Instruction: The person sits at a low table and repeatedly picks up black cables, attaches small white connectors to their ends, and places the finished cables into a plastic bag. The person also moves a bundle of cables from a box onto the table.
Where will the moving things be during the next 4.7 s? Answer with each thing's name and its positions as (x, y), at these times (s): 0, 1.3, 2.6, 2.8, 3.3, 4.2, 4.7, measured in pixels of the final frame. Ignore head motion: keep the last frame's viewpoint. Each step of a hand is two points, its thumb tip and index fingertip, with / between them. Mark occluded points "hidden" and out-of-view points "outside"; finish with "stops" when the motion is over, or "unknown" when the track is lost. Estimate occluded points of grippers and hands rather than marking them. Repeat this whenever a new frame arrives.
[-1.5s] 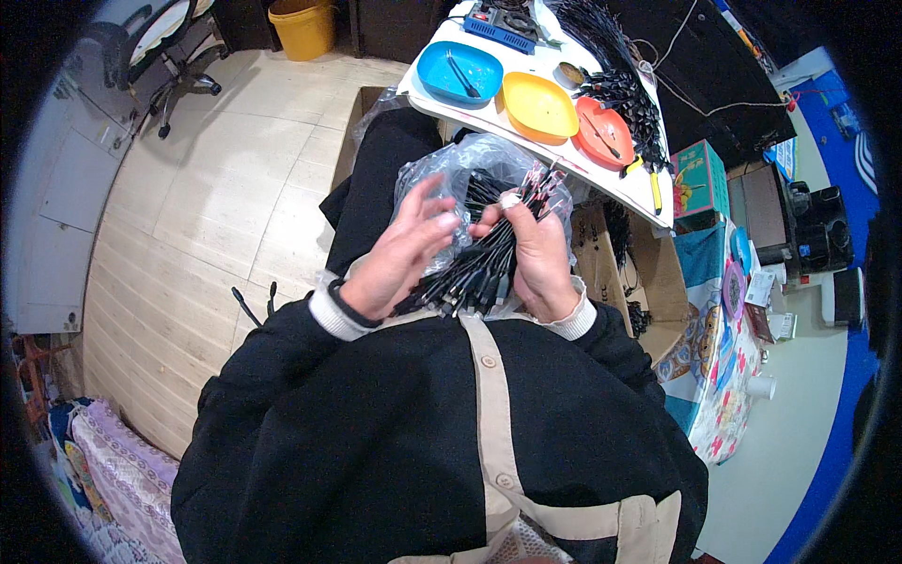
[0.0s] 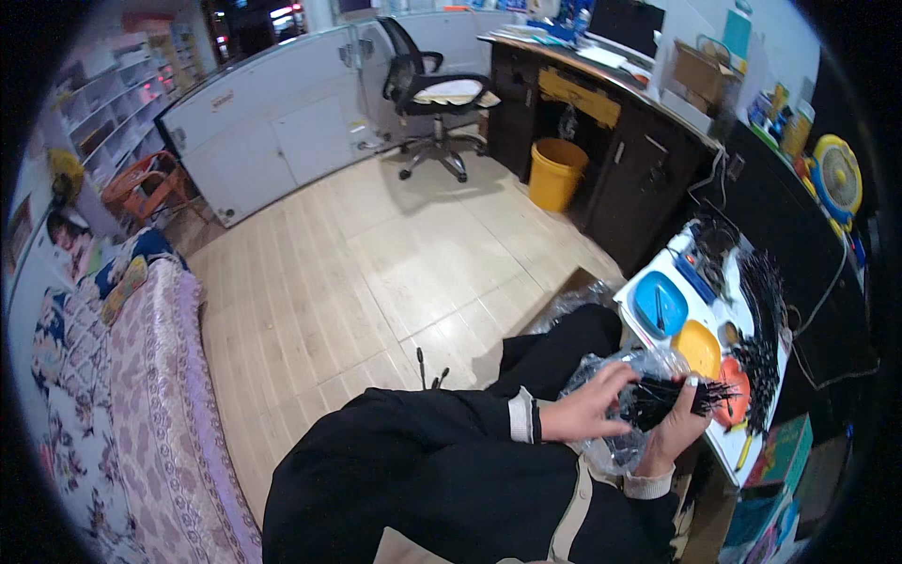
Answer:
bundle of short black cables: (669, 400) (656, 404) (678, 397) (759, 383) (725, 379) (722, 399) (719, 407)
clear plastic bag of cables: (615, 409) (605, 401) (611, 427) stops
left hand: (626, 427)/(638, 372) (614, 361)/(625, 351) (638, 356)/(665, 375) (636, 356)/(660, 373) (632, 371)/(653, 394) (624, 381)/(636, 401) (624, 383)/(633, 403)
right hand: (690, 379)/(694, 375) (673, 374)/(677, 369) (695, 369)/(696, 372) (751, 364)/(750, 367) (718, 383)/(729, 380) (722, 376)/(728, 382) (722, 383)/(723, 390)

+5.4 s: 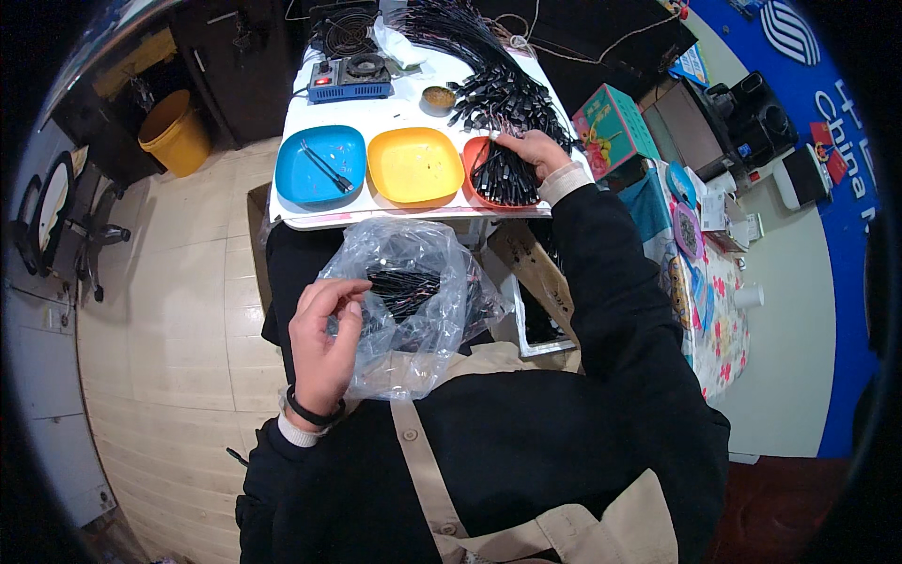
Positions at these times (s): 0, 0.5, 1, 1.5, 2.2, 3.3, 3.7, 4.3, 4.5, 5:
clear plastic bag of cables: (404, 303) (404, 303) (404, 303) (404, 303) (404, 303) (409, 296) (414, 314) (395, 333) (396, 337) (385, 337)
left hand: (353, 307)/(364, 285) (481, 161)/(477, 151) (469, 144)/(460, 147) (481, 147)/(467, 145) (467, 150)/(457, 149) (391, 328)/(372, 260) (422, 389)/(437, 339) (375, 413)/(351, 383) (391, 429)/(376, 413) (366, 441)/(353, 431)
right hand: (494, 136)/(504, 151) (528, 131)/(518, 157) (518, 144)/(500, 147) (513, 157)/(519, 149) (510, 121)/(505, 118) (463, 350)/(456, 339) (481, 391)/(477, 380) (431, 374)/(427, 369) (412, 369)/(404, 359) (410, 330)/(382, 303)

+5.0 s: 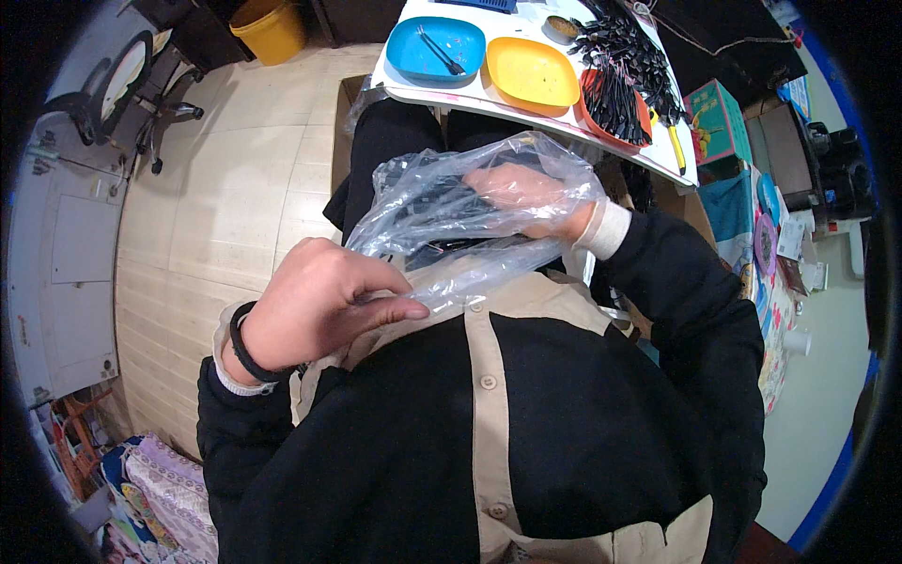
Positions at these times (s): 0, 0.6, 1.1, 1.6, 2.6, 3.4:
clear plastic bag of cables: (468, 219) (489, 205) (521, 155) (521, 155) (486, 170) (497, 182)
bundle of short black cables: hidden (468, 211) (483, 263) (471, 255) (468, 263) (446, 260)
left hand: (418, 316)/(406, 303) (381, 266)/(401, 193) (498, 175)/(510, 216) (472, 175)/(506, 191) (506, 248)/(525, 230) (482, 259)/(491, 233)
right hand: (491, 227)/(470, 190) (513, 237)/(494, 200) (515, 237)/(505, 227) (499, 262)/(465, 251) (539, 87)/(536, 91) (537, 113)/(533, 107)

